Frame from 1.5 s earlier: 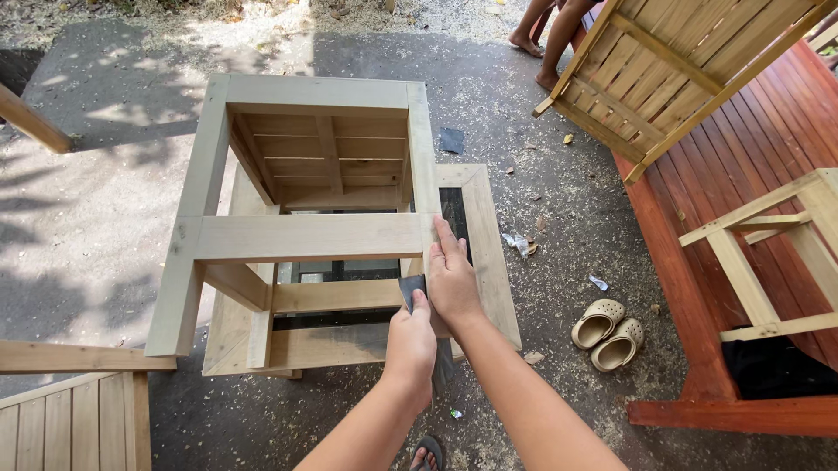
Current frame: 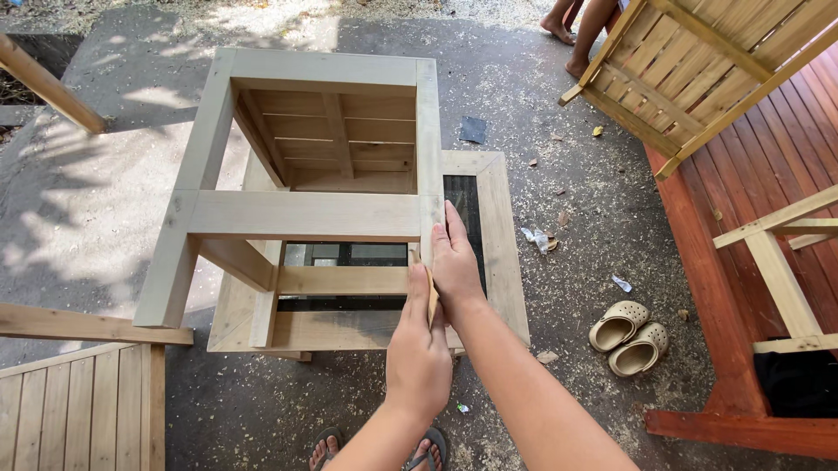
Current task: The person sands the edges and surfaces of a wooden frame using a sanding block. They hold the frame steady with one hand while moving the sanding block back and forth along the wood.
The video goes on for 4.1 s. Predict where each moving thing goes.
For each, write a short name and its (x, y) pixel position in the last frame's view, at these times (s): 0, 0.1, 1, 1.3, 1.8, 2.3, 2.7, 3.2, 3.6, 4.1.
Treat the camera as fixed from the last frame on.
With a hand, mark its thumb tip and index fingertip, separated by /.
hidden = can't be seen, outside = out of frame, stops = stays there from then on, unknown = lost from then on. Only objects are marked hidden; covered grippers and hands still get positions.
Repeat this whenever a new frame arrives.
sandpaper sheet, dark gray with tan back: (429, 304) (429, 296) (436, 309) (442, 295) (446, 315) (423, 298) (444, 301) (446, 300) (439, 290) (449, 299)
left hand: (433, 298)/(416, 257) (436, 296)/(419, 251) (448, 312)/(424, 262) (452, 314)/(426, 261) (464, 319)/(433, 267) (468, 317)/(435, 264) (467, 314)/(432, 265) (464, 298)/(427, 261) (457, 283)/(421, 261) (444, 258)/(445, 252)
right hand: (439, 226)/(443, 203) (438, 224)/(439, 202) (442, 219)/(444, 189) (433, 205)/(453, 168) stops

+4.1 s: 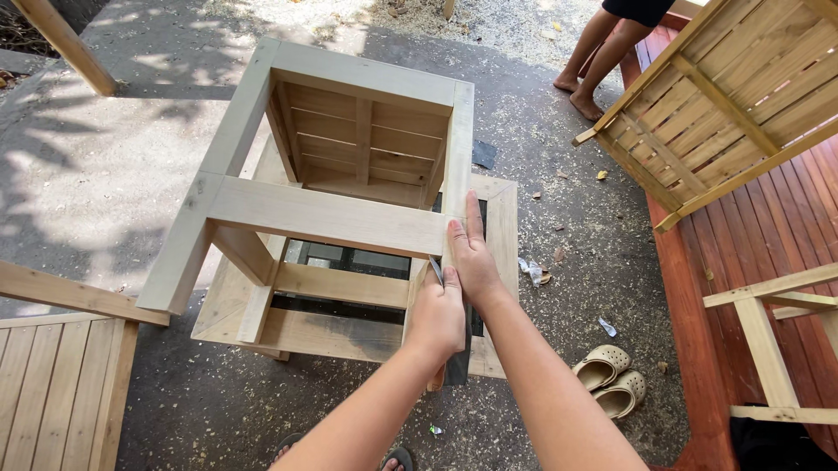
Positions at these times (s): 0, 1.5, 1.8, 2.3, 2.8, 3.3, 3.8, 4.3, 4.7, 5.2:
pale wooden stool frame: (334, 205) (346, 209) (348, 213) stops
sandpaper sheet, dark gray with tan back: (449, 321) (513, 268) (470, 250) (466, 252) (466, 261) (472, 259) (471, 296) (483, 320) (474, 223) (470, 195)
left hand: (451, 278)/(451, 272) (327, 210)/(317, 190) (279, 207)/(258, 165) (284, 218)/(263, 184) (313, 243)/(288, 187) (319, 246)/(290, 192) (318, 245)/(289, 191) (318, 244)/(287, 191) (314, 242)/(285, 189) (310, 243)/(278, 192)
right hand: (452, 224)/(471, 192) (496, 279)/(517, 225) (426, 240)/(459, 205) (423, 238)/(456, 203) (426, 244)/(456, 210) (438, 245)/(468, 213) (434, 292)/(460, 250) (439, 327)/(465, 281) (451, 211)/(478, 187) (442, 183)/(476, 162)

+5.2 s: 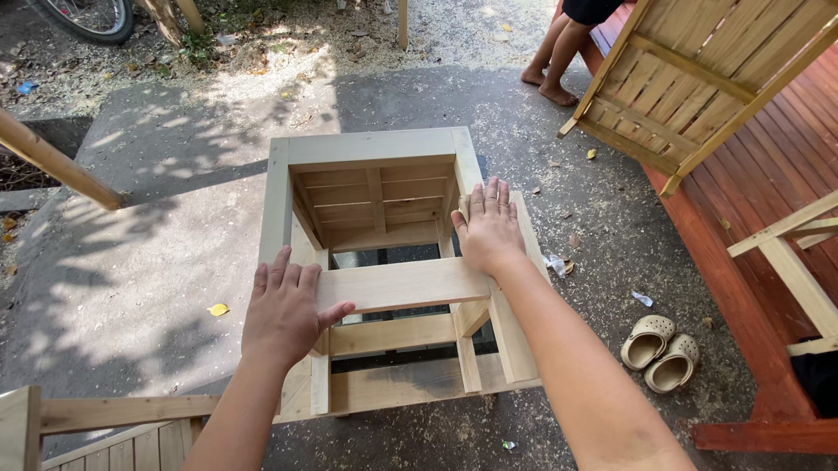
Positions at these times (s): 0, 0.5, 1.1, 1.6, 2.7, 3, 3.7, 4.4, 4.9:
pale wooden stool frame: (382, 272) (384, 276) (383, 283) (380, 290) (410, 258) (383, 266) (325, 304) (389, 305) (411, 309)
sandpaper sheet, dark gray with tan back: (484, 217) (490, 238) (488, 212) (482, 227) (520, 200) (477, 195) (402, 216) (459, 204) (498, 201)
left hand: (354, 304)/(311, 265) (363, 311)/(322, 274) (355, 291)/(331, 261) (402, 247)/(378, 238) (420, 190)/(417, 195) (350, 191)/(345, 200) (229, 245)/(230, 257) (296, 243)/(295, 259) (321, 238)/(286, 228)
right hand: (455, 214)/(480, 185) (460, 242)/(478, 208) (466, 225)/(469, 193) (475, 230)/(476, 209) (557, 163)/(516, 168) (519, 162)/(480, 169) (436, 192)/(409, 203) (494, 184)/(470, 197) (540, 178)/(512, 187)

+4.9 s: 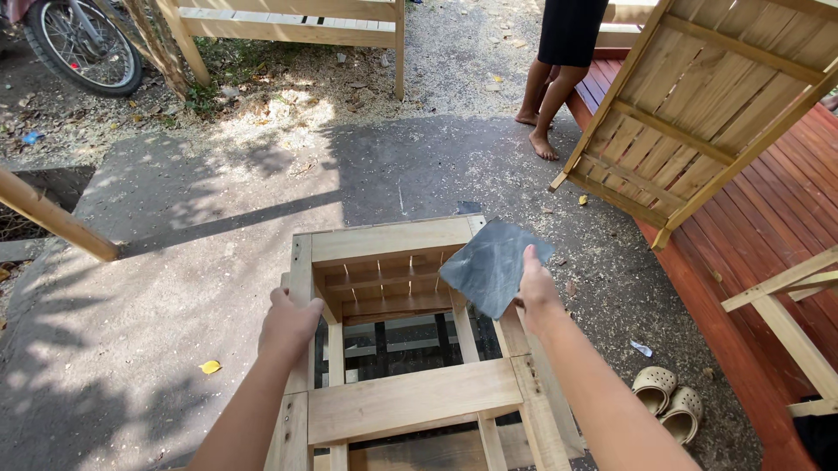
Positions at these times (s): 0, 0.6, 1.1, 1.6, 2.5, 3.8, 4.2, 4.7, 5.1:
pale wooden stool frame: (409, 379) (406, 358) (405, 358) (406, 359) (402, 364) (408, 376) stops
sandpaper sheet, dark gray with tan back: (494, 267) (490, 241) (474, 229) (489, 246) (490, 253) (492, 268) (504, 292) (499, 270) (484, 228)
left hand: (318, 306)/(283, 294) (369, 266)/(354, 233) (362, 258)/(344, 239) (367, 256)/(349, 240) (368, 262)/(349, 237) (361, 286)/(320, 245) stops
right hand: (534, 246)/(507, 252) (458, 236)/(469, 210) (448, 246)/(451, 218) (456, 268)/(466, 231) (453, 263)/(464, 232) (468, 280)/(483, 245) (481, 318)/(493, 274) (472, 293)/(484, 255) (452, 225)/(467, 201)

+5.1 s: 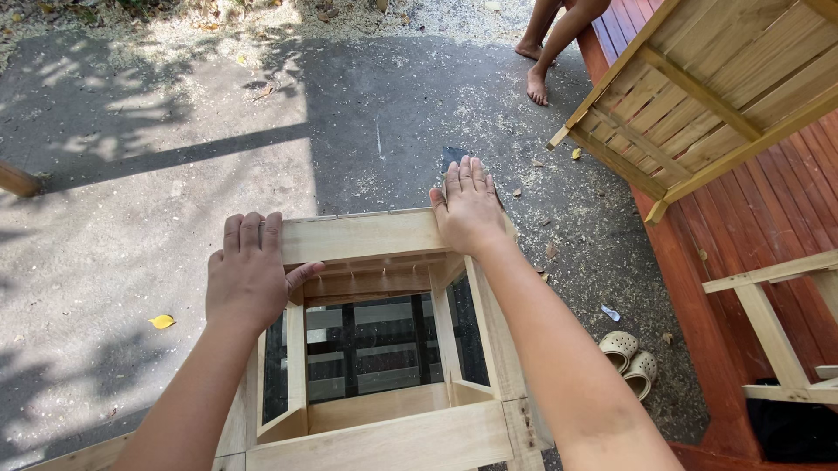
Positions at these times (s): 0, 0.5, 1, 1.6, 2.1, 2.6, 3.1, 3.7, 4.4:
sandpaper sheet, dark gray with tan back: (471, 199) (464, 202) (479, 238) (484, 240) (484, 261) (486, 269) (480, 265) (474, 239) (480, 210)
right hand: (434, 194)/(455, 164) (438, 202)/(459, 170) (453, 248)/(472, 204) (442, 237)/(463, 195) (460, 275)/(477, 230) (464, 301)/(476, 251) (453, 290)/(468, 241) (440, 249)/(460, 207) (427, 203)/(447, 170)

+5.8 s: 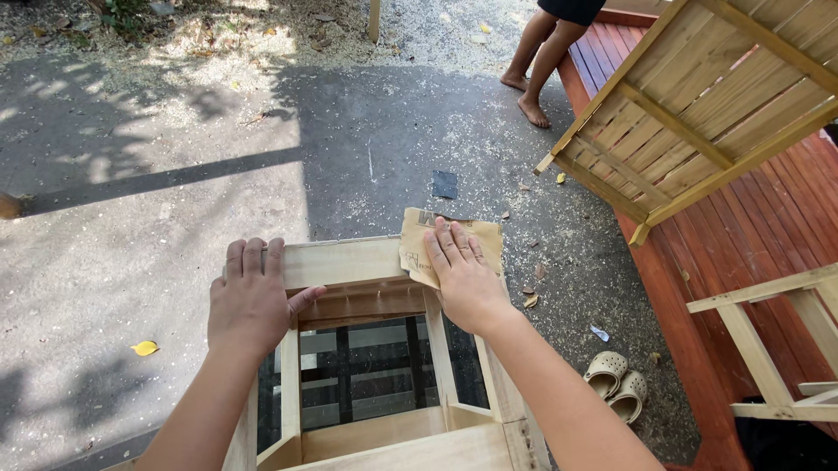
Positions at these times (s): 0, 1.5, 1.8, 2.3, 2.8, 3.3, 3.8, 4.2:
sandpaper sheet, dark gray with tan back: (450, 249) (487, 294) (462, 220) (458, 216) (462, 216) (464, 224) (469, 226) (460, 231)
right hand: (447, 290)/(433, 239) (457, 335)/(474, 285) (431, 238)/(453, 203) (428, 235)/(447, 198) (427, 237)/(447, 202) (422, 240)/(435, 206) (430, 237)/(447, 206) (442, 251)/(457, 216)

